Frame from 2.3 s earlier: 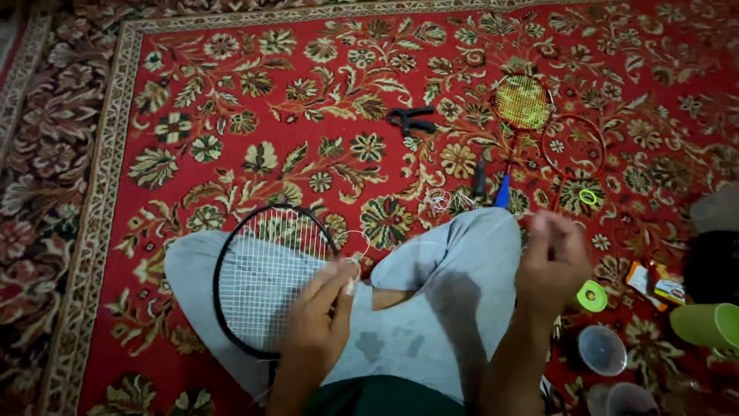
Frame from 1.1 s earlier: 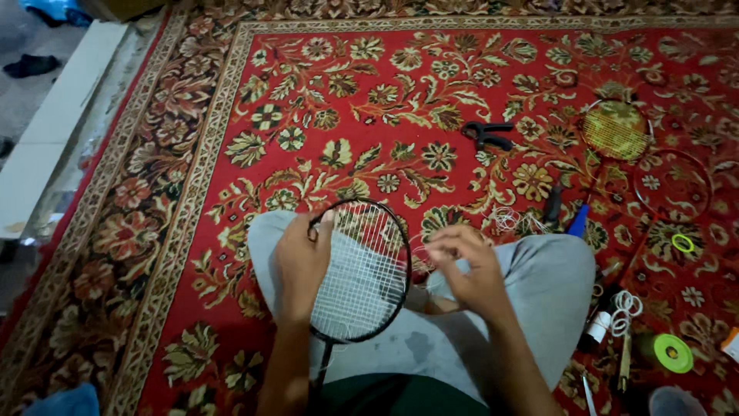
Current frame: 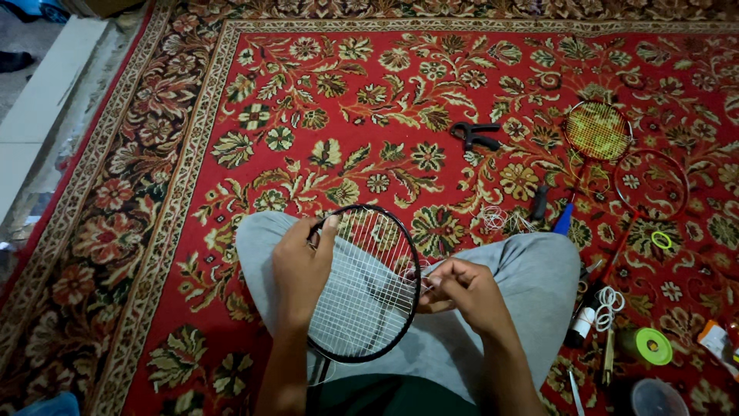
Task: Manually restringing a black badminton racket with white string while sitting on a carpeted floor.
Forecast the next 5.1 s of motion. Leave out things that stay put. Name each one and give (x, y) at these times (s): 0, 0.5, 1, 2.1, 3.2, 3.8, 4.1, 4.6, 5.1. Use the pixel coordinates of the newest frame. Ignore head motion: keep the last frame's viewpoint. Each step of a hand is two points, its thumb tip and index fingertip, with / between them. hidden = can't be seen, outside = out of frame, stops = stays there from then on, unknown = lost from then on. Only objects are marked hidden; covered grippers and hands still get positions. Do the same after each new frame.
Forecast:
black badminton racket: (360, 283) (373, 288) (378, 292) (392, 299) (403, 308) stops
white racket string: (426, 278) (426, 286) (424, 281) (430, 276) (428, 264) (419, 261) (415, 260) (399, 263) (389, 264)
left hand: (336, 222)/(329, 229) (353, 228)/(341, 234) (362, 237)/(348, 236) (373, 252)/(371, 234) (378, 267)/(383, 246) (382, 270)/(384, 252) (382, 272)/(387, 253) (377, 271)/(387, 251) (376, 274)/(382, 255)
right hand: (425, 281)/(423, 284) (434, 288)/(432, 257) (427, 282)/(429, 262) (438, 276)/(442, 235) (434, 259)/(431, 232) (425, 256)/(418, 233) (419, 257)/(412, 238) (404, 260)/(401, 247) (392, 264)/(385, 253)

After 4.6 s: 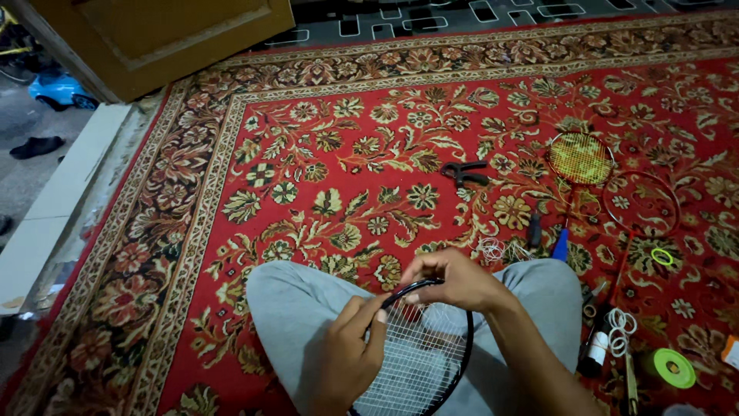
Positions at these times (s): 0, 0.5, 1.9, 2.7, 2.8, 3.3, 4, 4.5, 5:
black badminton racket: (411, 352) (412, 352) (399, 359) (403, 364) (401, 363) (325, 337) (363, 340) (371, 344) (384, 348)
white racket string: (402, 303) (392, 305) (390, 337) (384, 348) (385, 351) (480, 302) (436, 341) (444, 343) (438, 327)
left hand: (381, 311)/(389, 292) (380, 315)/(384, 296) (358, 309)/(376, 314) (360, 317)/(383, 318) (350, 318)/(389, 321) (303, 258)/(304, 283) (340, 264)/(332, 275) (350, 268)/(336, 286) (372, 280)/(361, 284)
right hand: (406, 299)/(403, 288) (395, 305)/(388, 295) (398, 322)/(393, 310) (378, 334)/(389, 313) (382, 337)/(384, 315) (565, 297)/(566, 287) (435, 330)/(431, 335) (438, 335)/(434, 333) (440, 333)/(441, 319)

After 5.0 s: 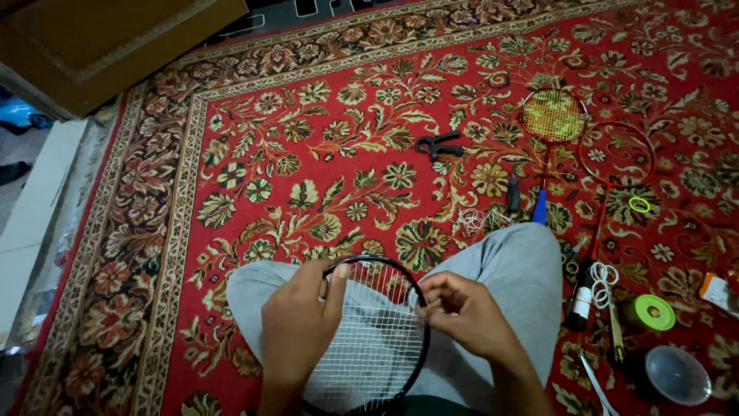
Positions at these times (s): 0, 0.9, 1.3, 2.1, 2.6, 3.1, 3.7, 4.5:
black badminton racket: (364, 336) (362, 335) (374, 333) (384, 337) (392, 339) (393, 340) (390, 343) (392, 349)
white racket string: (417, 307) (410, 305) (416, 298) (412, 294) (415, 293) (407, 289) (393, 292) (382, 299)
left hand: (342, 272)/(333, 277) (337, 270)/(324, 270) (339, 280)/(349, 261) (363, 291)/(374, 263) (373, 296)/(372, 281) (354, 290)/(359, 280) (355, 302)/(369, 293) (366, 307)/(376, 295)
right hand: (419, 313)/(419, 299) (406, 307)/(401, 292) (417, 305)/(412, 283) (415, 289)/(412, 262) (419, 290)/(410, 259) (407, 283)/(401, 260) (392, 287)/(386, 270) (377, 304)/(364, 289)

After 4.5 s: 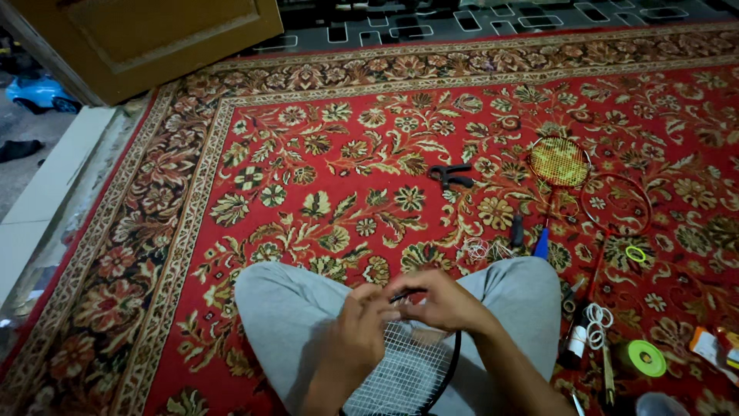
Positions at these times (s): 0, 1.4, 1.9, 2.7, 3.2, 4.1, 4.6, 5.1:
black badminton racket: (401, 361) (382, 361) (410, 355) (292, 327) (343, 335) (301, 338) (262, 338) (325, 336)
white racket string: (395, 311) (374, 351) (398, 337) (457, 263) (413, 302) (421, 284) (424, 273) (409, 320)
left hand: (379, 318)/(389, 306) (368, 311)/(385, 335) (418, 293)/(440, 282) (263, 260)/(259, 263) (320, 266)/(316, 259) (265, 268)/(262, 269) (216, 269)/(214, 269) (296, 265)/(294, 265)
right hand: (390, 315)/(379, 299) (384, 347)/(381, 342) (487, 350)/(478, 353) (567, 241)/(562, 275) (442, 270)/(428, 258) (488, 263)/(486, 259) (520, 243)/(520, 238) (465, 256)/(456, 237)

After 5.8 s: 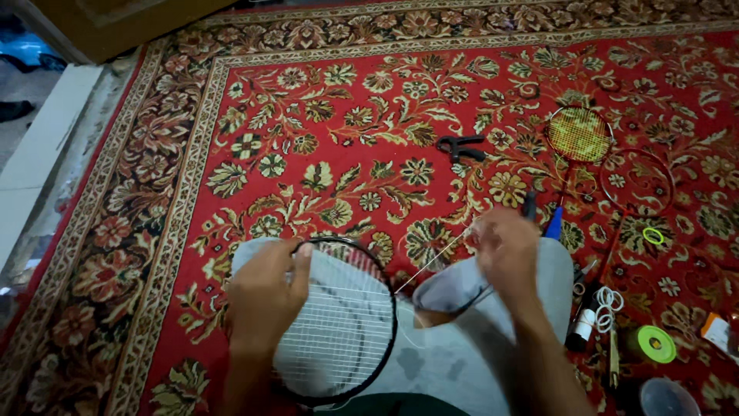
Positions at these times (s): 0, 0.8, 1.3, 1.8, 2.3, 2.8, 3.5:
black badminton racket: (333, 320) (332, 322) (335, 324) (345, 317) (351, 315) (340, 296) (340, 296)
white racket string: (434, 259) (420, 314) (433, 295) (448, 266) (450, 267) (446, 322) (465, 295)
left hand: (304, 251)/(298, 244) (300, 248)/(300, 244) (315, 250)/(310, 249) (349, 277)/(324, 243) (359, 284)/(336, 239) (448, 334)/(449, 288) (430, 323)/(441, 318)
right hand: (488, 222)/(479, 231) (447, 318)/(455, 338) (455, 288)/(479, 299) (483, 246)/(498, 268) (489, 241)/(495, 261) (458, 328)/(458, 338) (521, 269)/(505, 271)

